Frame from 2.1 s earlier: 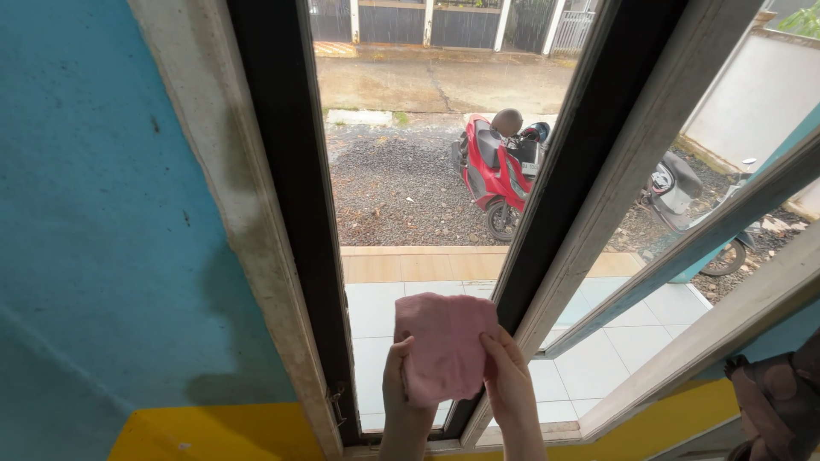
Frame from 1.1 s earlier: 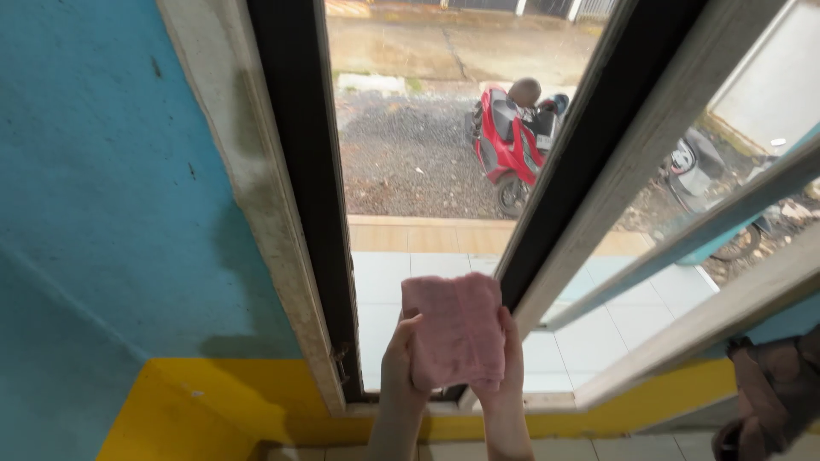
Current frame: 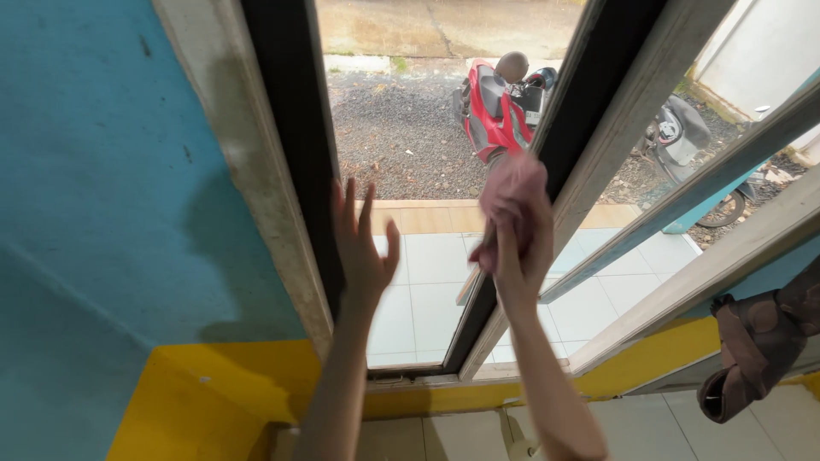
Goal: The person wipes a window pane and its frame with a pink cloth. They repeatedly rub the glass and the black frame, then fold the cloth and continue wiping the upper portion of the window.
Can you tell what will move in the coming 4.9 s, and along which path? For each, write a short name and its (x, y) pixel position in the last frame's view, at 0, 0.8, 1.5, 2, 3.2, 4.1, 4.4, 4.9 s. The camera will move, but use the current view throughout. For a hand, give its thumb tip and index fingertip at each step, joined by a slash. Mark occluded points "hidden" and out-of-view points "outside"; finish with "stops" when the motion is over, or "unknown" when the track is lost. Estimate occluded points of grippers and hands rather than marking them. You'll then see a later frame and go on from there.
pink cloth: (510, 202) (393, 192) (391, 149) (461, 77) (447, 205) (492, 209) (486, 240) (487, 245)
left hand: (391, 222)/(375, 187) (343, 188)/(330, 147) (357, 222)/(319, 150) (341, 172)/(336, 143) (367, 189)/(379, 160) (441, 216)/(445, 194) (494, 260)/(485, 233) (460, 234)/(458, 221)
right hand: (504, 219)/(507, 203) (382, 208)/(355, 190) (384, 174)/(349, 150) (446, 87)/(443, 67) (449, 224)/(419, 204) (480, 236)/(478, 193) (498, 270)/(492, 231) (521, 239)/(522, 256)

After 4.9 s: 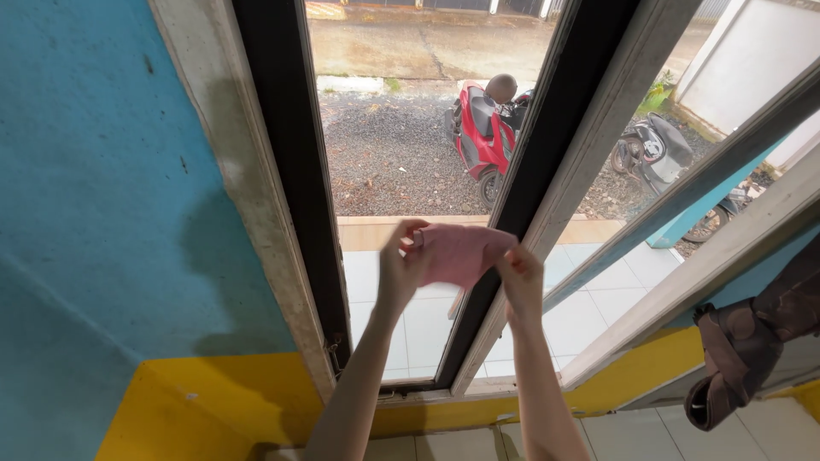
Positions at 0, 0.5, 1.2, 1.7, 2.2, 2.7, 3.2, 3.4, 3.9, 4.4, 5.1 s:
pink cloth: (461, 252) (479, 152) (459, 204) (472, 135) (469, 102) (420, 161) (374, 178) (362, 120) (357, 146) (360, 139) (396, 105)
left hand: (434, 242)/(432, 229) (458, 160)/(442, 130) (449, 218)/(463, 190) (471, 155)/(480, 117) (465, 128)/(479, 86) (414, 178)/(421, 142) (365, 192)/(372, 159) (344, 149)/(353, 104) (342, 171)/(349, 129) (349, 158)/(355, 116) (385, 130)/(395, 84)
right hand: (494, 246)/(495, 263) (512, 160)/(563, 135) (448, 227)/(462, 193) (465, 165)/(478, 124) (462, 145)/(476, 96) (416, 187)/(421, 148) (371, 200)/(372, 164) (352, 156)/(360, 110) (355, 176)/(354, 136) (363, 157)/(356, 118) (397, 142)/(399, 100)

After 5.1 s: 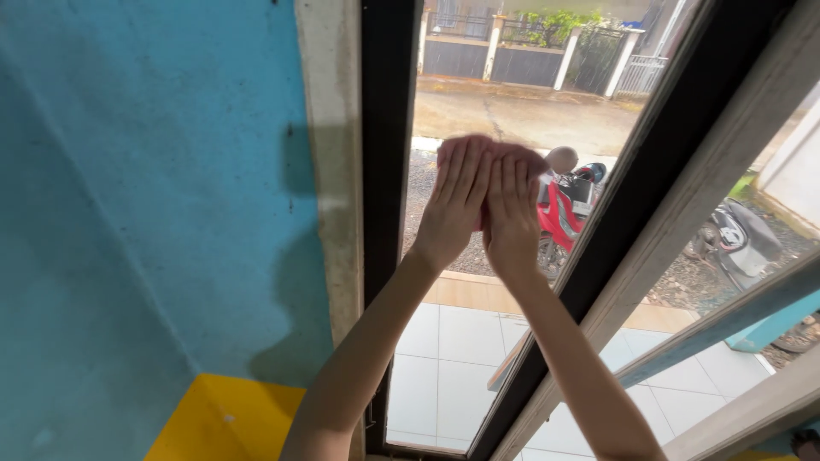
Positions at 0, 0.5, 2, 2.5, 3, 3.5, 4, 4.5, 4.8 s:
pink cloth: (491, 170) (519, 177) (544, 237) (544, 203) (520, 163) (468, 190) (439, 231) (442, 188) (434, 233)
left hand: (480, 192)/(494, 154) (508, 198)/(520, 162) (532, 252)/(546, 222) (532, 217)/(547, 184) (504, 183)/(519, 148) (457, 206)/(471, 171) (434, 245)/(443, 213) (434, 208)/(444, 170) (428, 246)/(437, 216)
right hand: (485, 201)/(492, 166) (512, 205)/(524, 166) (530, 260)/(548, 228) (524, 226)/(544, 188) (502, 198)/(520, 156) (462, 215)/(470, 179) (439, 251)/(442, 220) (439, 217)/(443, 181) (437, 254)/(437, 222)

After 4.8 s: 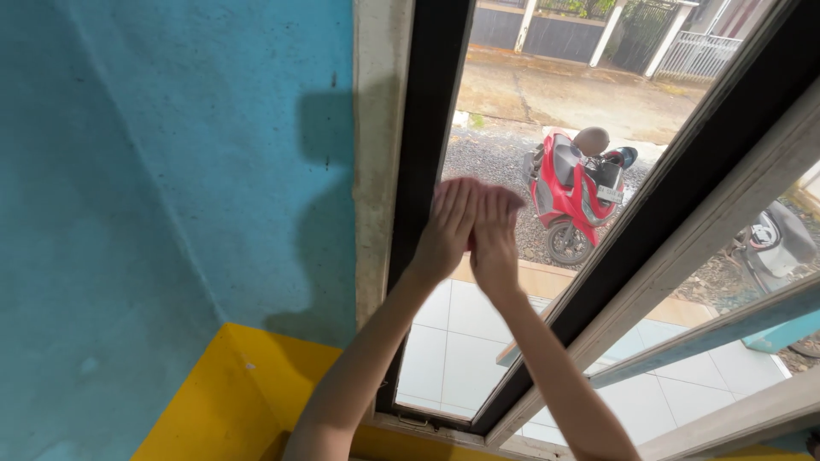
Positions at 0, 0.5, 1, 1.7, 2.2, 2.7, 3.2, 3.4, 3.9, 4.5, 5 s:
pink cloth: (477, 207) (494, 196) (550, 136) (588, 150) (601, 180) (589, 225) (616, 184) (587, 230) (606, 210) (618, 161) (579, 165)
left hand: (471, 219)/(483, 189) (485, 209)/(500, 176) (534, 157)/(550, 118) (578, 172)/(596, 134) (589, 194)/(609, 162) (578, 238)/(595, 208) (608, 203)/(625, 168) (578, 247)/(593, 217) (598, 220)/(618, 189) (610, 179)/(629, 143) (567, 179)/(588, 148)
right hand: (475, 229)/(479, 197) (490, 219)/(495, 187) (536, 171)/(547, 131) (570, 186)/(587, 145) (585, 207)/(599, 168) (576, 248)/(587, 215) (592, 215)/(615, 175) (567, 255)/(587, 221) (581, 231)/(607, 195) (591, 191)/(615, 150) (558, 195)/(578, 155)

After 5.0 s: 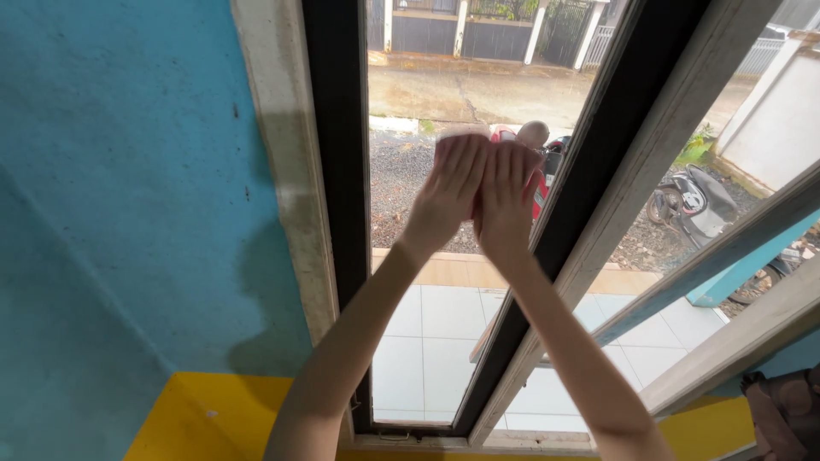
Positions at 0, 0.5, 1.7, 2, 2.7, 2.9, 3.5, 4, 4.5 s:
pink cloth: (486, 164) (446, 223) (403, 145) (398, 230) (399, 223) (401, 219) (404, 230) (449, 125) (454, 179)
left hand: (476, 179)/(489, 148) (440, 236)/(450, 208) (398, 170)/(404, 128) (394, 244)/(400, 214) (393, 235)/(400, 202) (394, 230)/(401, 197) (397, 239)/(406, 208) (439, 146)/(448, 110) (448, 193)/(457, 160)
right hand: (474, 195)/(485, 155) (445, 247)/(447, 216) (405, 181)/(404, 143) (402, 253)/(396, 224) (406, 244)/(398, 211) (408, 237)/(400, 203) (414, 245)/(404, 215) (450, 159)/(453, 121) (457, 195)/(455, 163)

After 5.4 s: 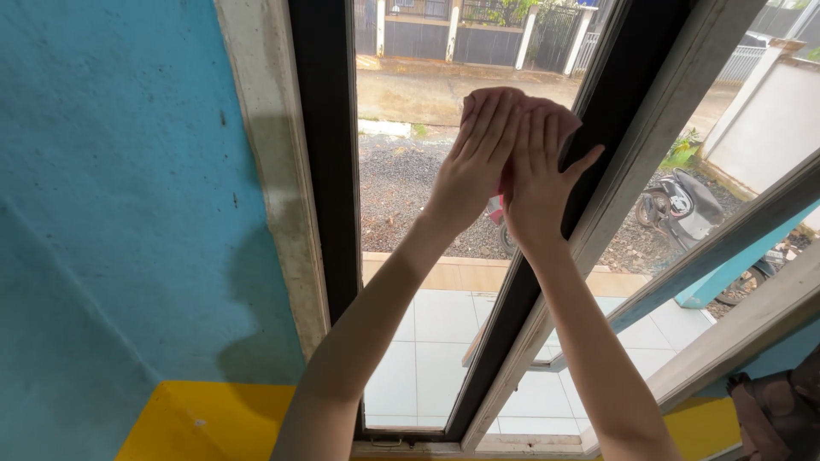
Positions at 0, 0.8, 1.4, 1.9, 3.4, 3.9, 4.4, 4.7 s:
pink cloth: (518, 128) (521, 139) (515, 157) (498, 225) (489, 210) (486, 141) (446, 216) (445, 125)
left hand: (504, 149)/(520, 111) (511, 161)/(523, 125) (507, 175)/(521, 143) (491, 242)/(498, 209) (482, 222)/(492, 191) (474, 159)/(486, 126) (435, 228)/(447, 201) (430, 143)/(442, 108)
right hand: (509, 160)/(516, 118) (505, 174)/(518, 133) (501, 184)/(516, 146) (492, 247)/(497, 212) (484, 232)/(490, 197) (473, 171)/(487, 127) (446, 237)/(446, 203) (437, 160)/(445, 116)

